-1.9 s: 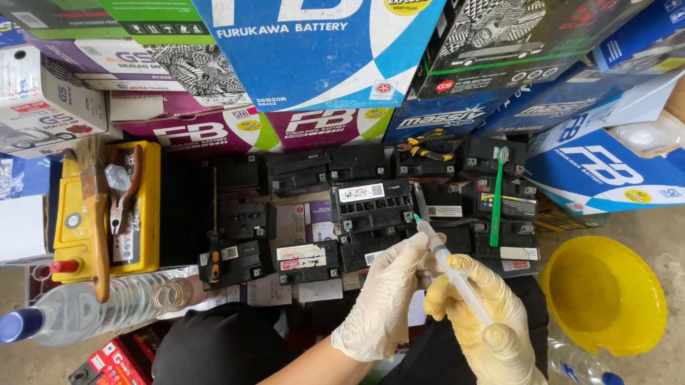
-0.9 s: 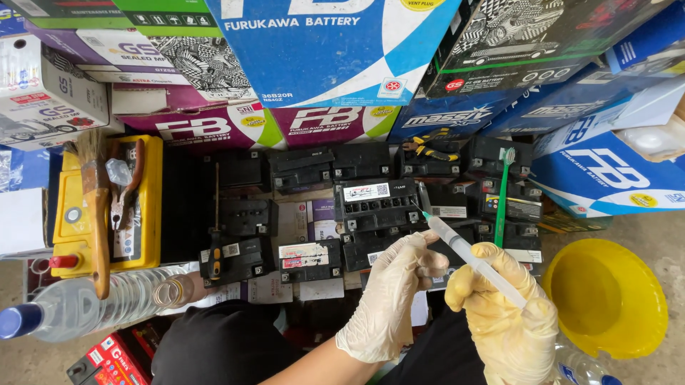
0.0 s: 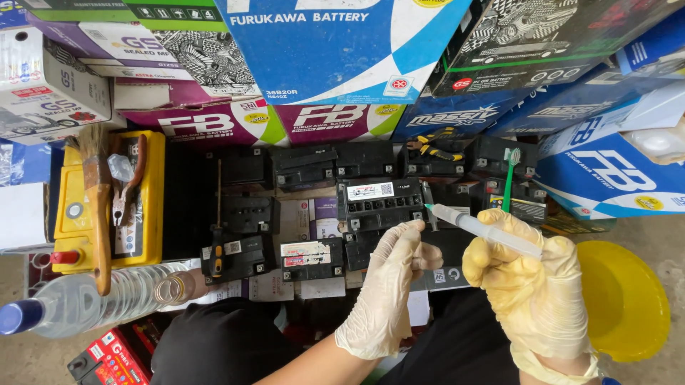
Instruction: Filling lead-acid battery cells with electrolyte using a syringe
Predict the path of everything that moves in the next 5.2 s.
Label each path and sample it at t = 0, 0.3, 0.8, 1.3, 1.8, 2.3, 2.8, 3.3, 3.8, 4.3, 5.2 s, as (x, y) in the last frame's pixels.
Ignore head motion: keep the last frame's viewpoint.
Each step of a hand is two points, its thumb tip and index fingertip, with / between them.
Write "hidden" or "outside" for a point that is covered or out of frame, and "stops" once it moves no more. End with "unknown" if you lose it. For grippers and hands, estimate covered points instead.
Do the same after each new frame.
clear plastic syringe with green needle hub: (479, 228) (480, 228) (477, 224) (472, 223) (469, 222) (468, 221) (465, 222) (455, 228) (458, 225) stops
left hand: (415, 225)/(426, 228) (413, 232)/(418, 219) (415, 235)/(410, 213) (417, 238)/(411, 214) stops
right hand: (551, 235)/(479, 222) (550, 231)/(480, 221) (541, 224)/(481, 216) (524, 219)/(476, 214) (522, 218)/(476, 215) (505, 211)/(478, 217) (499, 212)/(477, 219) (497, 245)/(459, 229) (505, 236)/(471, 225) (499, 232)/(470, 222) (497, 225)/(472, 222)

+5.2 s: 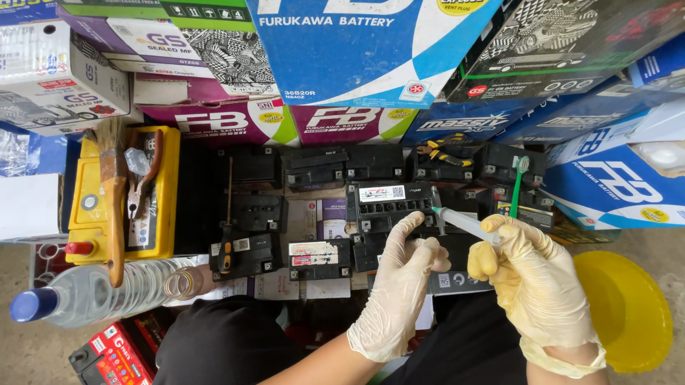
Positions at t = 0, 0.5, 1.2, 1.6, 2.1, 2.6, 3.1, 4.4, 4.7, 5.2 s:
clear plastic syringe with green needle hub: (467, 225) (470, 230) (581, 281) (605, 329) (619, 337) (599, 321) (596, 312) (605, 311) (599, 313) (597, 311)
left hand: (430, 241)/(423, 216) (434, 245)/(428, 218) (519, 329)/(523, 308) (604, 364)/(577, 317) (596, 354)/(571, 340) (587, 331)/(560, 333) (587, 325)/(571, 324) stops
right hand: (508, 229)/(484, 226) (475, 252)/(471, 228) (545, 315)/(552, 292) (580, 353)/(581, 322) (612, 356)/(607, 331) (579, 341)/(580, 328) (576, 330)/(575, 315) (600, 325)/(585, 317) (589, 325)/(582, 320) (592, 330)/(585, 320)

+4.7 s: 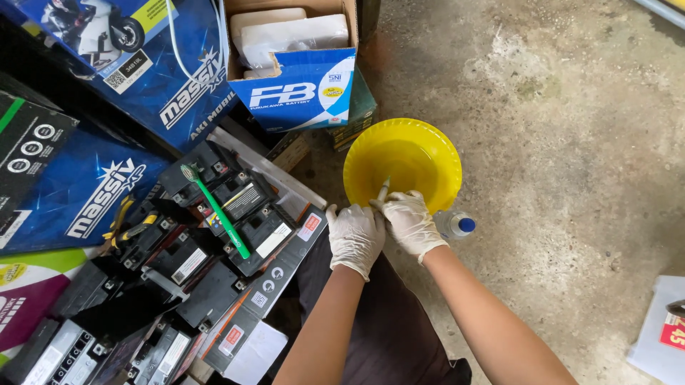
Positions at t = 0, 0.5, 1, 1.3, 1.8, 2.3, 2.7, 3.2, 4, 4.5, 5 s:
right hand: (384, 213)/(378, 213) (392, 212)/(383, 208) (394, 206)/(376, 195) (387, 206)/(379, 194) (387, 204)/(382, 193) stops

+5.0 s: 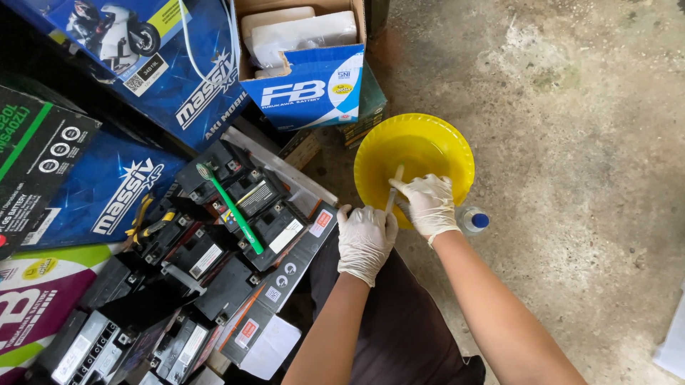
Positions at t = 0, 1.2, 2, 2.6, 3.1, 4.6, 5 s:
clear plastic syringe with green needle hub: (394, 188) (394, 189) (373, 232) outside outside outside (162, 384)
left hand: (391, 215)/(382, 225) (394, 216)/(382, 226) (333, 294)/(324, 278) outside outside outside outside
right hand: (399, 198)/(395, 186) (403, 196)/(395, 187) (367, 240)/(362, 227) outside outside outside outside

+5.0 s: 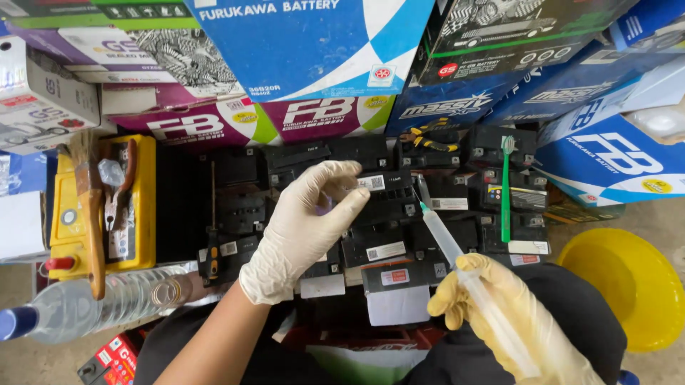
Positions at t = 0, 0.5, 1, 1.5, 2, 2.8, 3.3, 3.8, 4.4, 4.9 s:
clear plastic syringe with green needle hub: (469, 280) (480, 271) (491, 255) (483, 181) (481, 187) stops
left hand: (362, 194)/(361, 173) (381, 231)/(361, 163) stops
right hand: (461, 278)/(453, 285) (488, 257)/(479, 301) (501, 243)/(481, 250) (566, 165)/(452, 173) (582, 173)/(466, 190) (578, 159)/(472, 184) (577, 157)/(472, 184) (567, 156)/(472, 184) (567, 155)/(472, 183) (561, 153)/(472, 184)

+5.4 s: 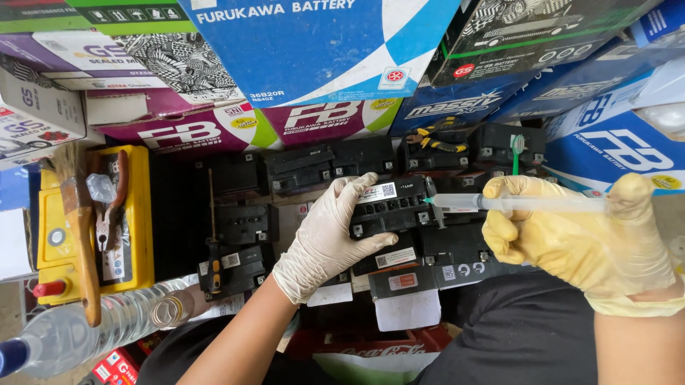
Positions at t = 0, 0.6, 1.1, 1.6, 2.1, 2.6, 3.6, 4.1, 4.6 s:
clear plastic syringe with green needle hub: (501, 203) (502, 199) (501, 197) (498, 195) (497, 193) (498, 190) (493, 192) stops
right hand: (619, 188)/(492, 203) (593, 179)/(491, 195) (594, 164)/(491, 195) (590, 158)/(491, 194) (588, 152)/(491, 186) (592, 148)/(491, 180) (572, 155)/(489, 184) (566, 156)/(491, 185) (561, 162)/(491, 185)

